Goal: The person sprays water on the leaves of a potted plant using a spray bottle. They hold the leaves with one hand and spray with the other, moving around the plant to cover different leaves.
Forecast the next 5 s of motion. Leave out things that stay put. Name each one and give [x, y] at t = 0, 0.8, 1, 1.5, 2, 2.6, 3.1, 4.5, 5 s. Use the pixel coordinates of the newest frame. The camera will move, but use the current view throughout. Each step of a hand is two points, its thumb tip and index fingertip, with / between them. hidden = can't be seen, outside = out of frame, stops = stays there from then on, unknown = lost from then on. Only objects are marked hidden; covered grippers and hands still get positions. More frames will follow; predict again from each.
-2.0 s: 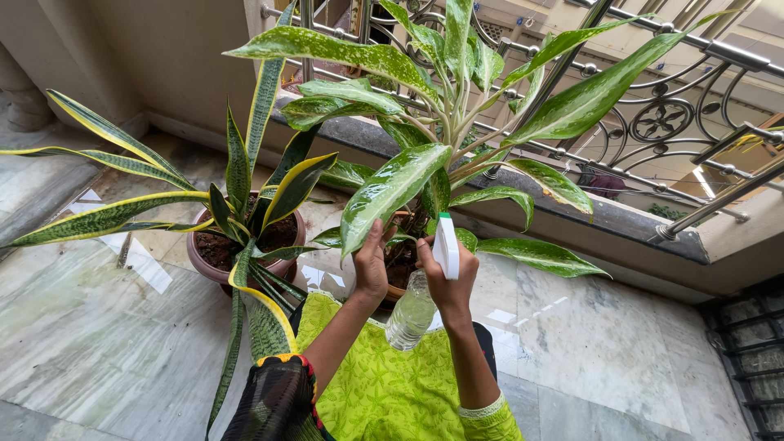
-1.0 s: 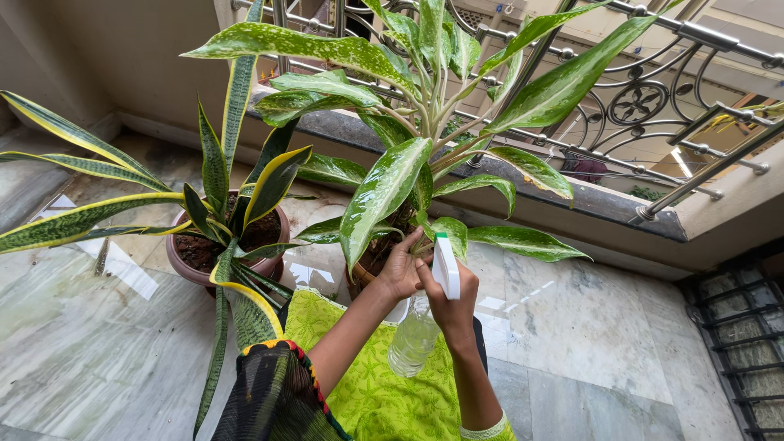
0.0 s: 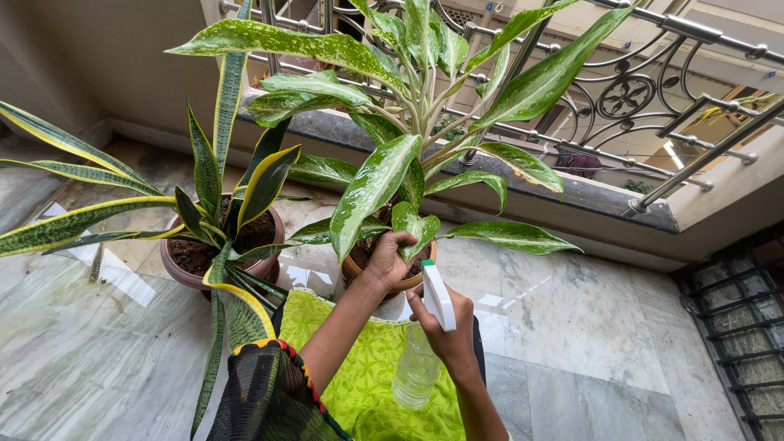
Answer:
clear spray bottle with white trigger head: [424, 341] [424, 337] [423, 335] [428, 330] [431, 323] [440, 316] [440, 318] [454, 318] [469, 321]
left hand: [413, 237]/[418, 226] [403, 250]/[412, 226] [403, 252]/[412, 228] [408, 250]/[417, 240] [384, 224]/[409, 217] [412, 241]/[427, 234] [428, 232]/[438, 233] [457, 231]/[454, 236] [485, 233]/[480, 235]
right hand: [410, 294]/[413, 294] [408, 290]/[413, 289] [410, 288]/[414, 286] [414, 284]/[417, 282] [420, 278]/[422, 276] [436, 271]/[437, 271] [432, 275]/[434, 277] [449, 274]/[451, 277] [471, 276]/[473, 279]

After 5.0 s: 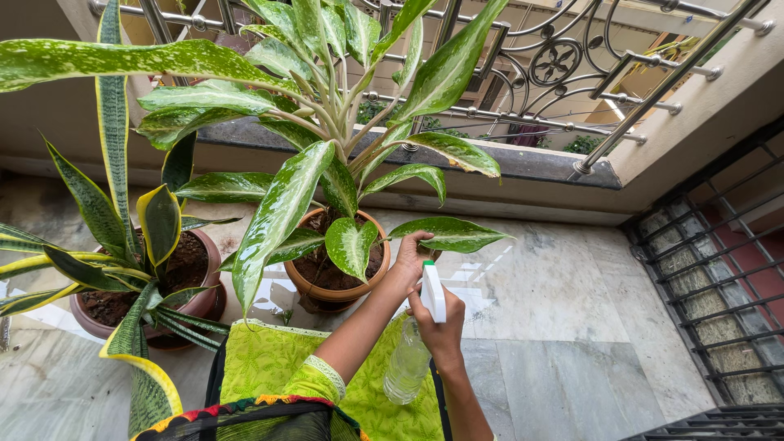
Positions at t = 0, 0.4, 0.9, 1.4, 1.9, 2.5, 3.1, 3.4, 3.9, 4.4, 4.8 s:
clear spray bottle with white trigger head: [415, 337] [425, 339] [435, 341] [443, 335] [450, 332] [450, 314] [433, 300] [428, 289] stops
left hand: [431, 231]/[427, 233] [442, 235]/[437, 238] [454, 237]/[453, 238] [451, 237]/[463, 230] [455, 243]/[472, 244] [452, 233]/[473, 236] [408, 196]/[425, 198] [392, 181]/[407, 193] [427, 167]/[443, 181] [435, 192]/[445, 192] [439, 201]/[441, 203]
right hand: [412, 289]/[415, 291] [425, 292]/[428, 291] [439, 293]/[441, 293] [447, 289]/[451, 287] [459, 287]/[462, 285] [461, 268]/[463, 267] [437, 249]/[438, 252] [426, 243]/[430, 246] stops

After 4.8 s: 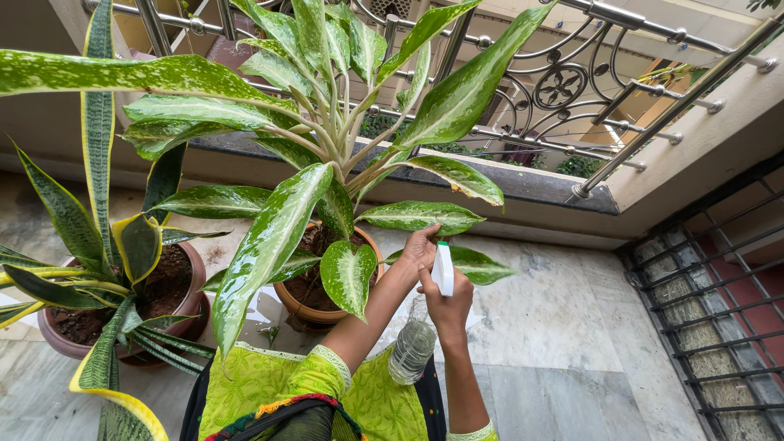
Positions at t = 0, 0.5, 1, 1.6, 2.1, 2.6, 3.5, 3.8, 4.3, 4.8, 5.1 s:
clear spray bottle with white trigger head: [421, 317] [420, 318] [415, 316] [411, 315] [410, 318] [405, 318] [390, 322] [386, 325] [381, 328] stops
left hand: [438, 222]/[440, 223] [416, 212]/[434, 213] [429, 229]/[394, 228] [405, 224]/[404, 211] [414, 236]/[380, 223] [409, 237]/[374, 231] [393, 235]/[381, 221] [394, 231]/[371, 222] [391, 237]/[365, 230] [380, 240]/[389, 233] [357, 250]/[367, 244]
right hand: [422, 267]/[425, 273] [420, 265]/[423, 270] [413, 264]/[416, 268] [408, 263]/[413, 266] [407, 262]/[411, 266] [398, 265]/[404, 266] [375, 270]/[384, 275] [375, 274]/[383, 278] [371, 277]/[377, 281] [369, 275]/[374, 275] [367, 279]/[367, 277]

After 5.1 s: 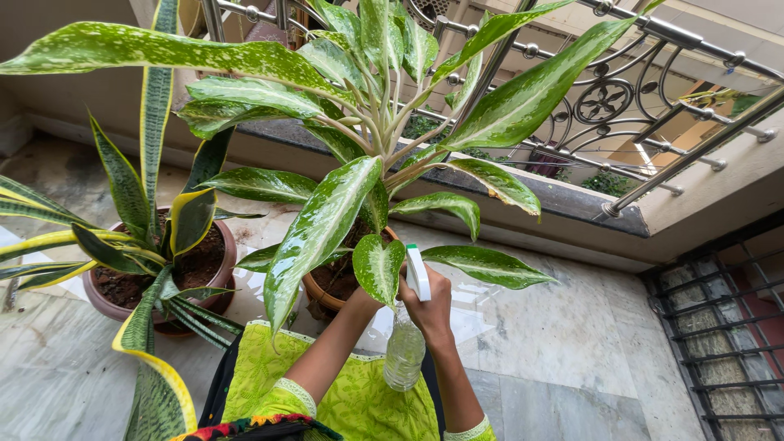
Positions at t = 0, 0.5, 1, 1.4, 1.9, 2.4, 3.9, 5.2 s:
clear spray bottle with white trigger head: [407, 322] [406, 329] [412, 345] [407, 356] [405, 355] [397, 353] [365, 355] [344, 357]
left hand: [385, 244]/[396, 238] [340, 223]/[348, 216] [361, 207]/[364, 199] [380, 206]/[364, 189] [336, 200]/[352, 188] [341, 203]/[357, 191] [347, 212]/[357, 206] [313, 238]/[333, 232]
right hand: [399, 273]/[399, 272] [403, 283]/[405, 279] [402, 294]/[402, 291] [393, 302]/[395, 299] [389, 300]/[396, 301] [383, 299]/[390, 296] [346, 299]/[355, 297] [325, 308]/[330, 308]

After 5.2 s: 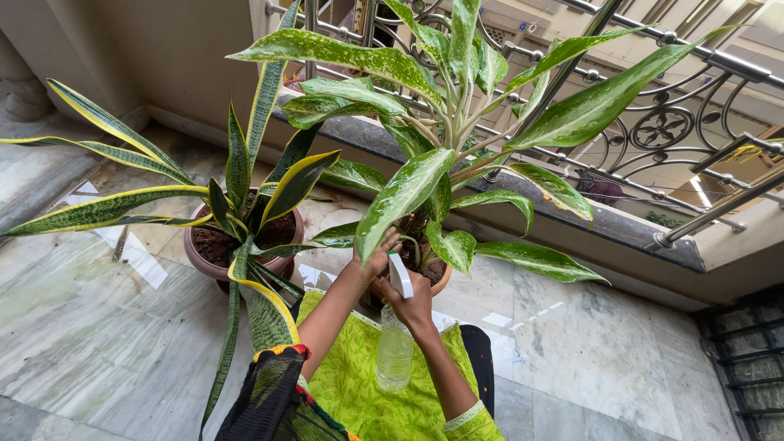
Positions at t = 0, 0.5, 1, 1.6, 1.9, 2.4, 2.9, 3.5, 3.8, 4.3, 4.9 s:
clear spray bottle with white trigger head: [396, 325] [401, 328] [396, 328] [392, 327] [391, 328] [392, 327] [390, 328] [378, 324] [377, 323] [376, 327] [378, 331]
left hand: [370, 225]/[388, 222] [365, 234]/[381, 232] [347, 233]/[368, 238] [328, 240]/[350, 236] [323, 244]/[352, 236] [325, 245]/[356, 242] [322, 245]/[349, 246] [316, 243]/[345, 239] [318, 243]/[347, 237] [323, 242]/[352, 236] [328, 242]/[352, 232]
right hand: [383, 279]/[387, 280] [388, 286]/[392, 290] [381, 288]/[385, 293] [378, 287]/[382, 288] [378, 289]/[383, 290] [382, 287]/[385, 288] [378, 286]/[382, 287] [362, 287]/[370, 287] [359, 287]/[367, 286] [356, 291]/[366, 290] [353, 294]/[359, 282]

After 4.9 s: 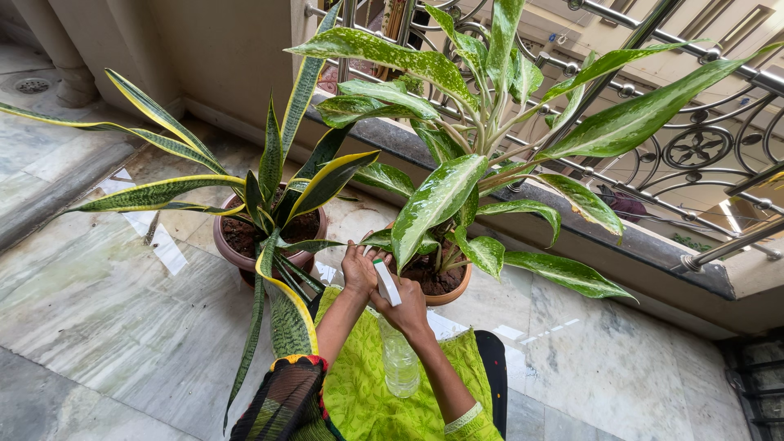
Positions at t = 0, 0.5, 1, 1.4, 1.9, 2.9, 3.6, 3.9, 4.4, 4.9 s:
clear spray bottle with white trigger head: [394, 331] [396, 331] [406, 336] [425, 338] [425, 342] [434, 340] [442, 320] [445, 312] [449, 296] [447, 287]
left hand: [349, 240]/[373, 232] [360, 239]/[375, 231] [372, 234]/[374, 237] [389, 216]/[420, 212] [417, 249]/[431, 216] [418, 252]/[429, 216] [411, 259]/[427, 214] [407, 260]/[423, 216] [406, 255]/[418, 217] [403, 254]/[414, 219]
right hand: [372, 293]/[379, 281] [373, 293]/[378, 281] [389, 297]/[397, 293] [413, 304]/[417, 298] [419, 308]/[422, 299] [429, 303]/[431, 293] [440, 277]/[441, 271] [444, 268]/[446, 264] [449, 251]/[451, 250] [448, 242]/[449, 240]

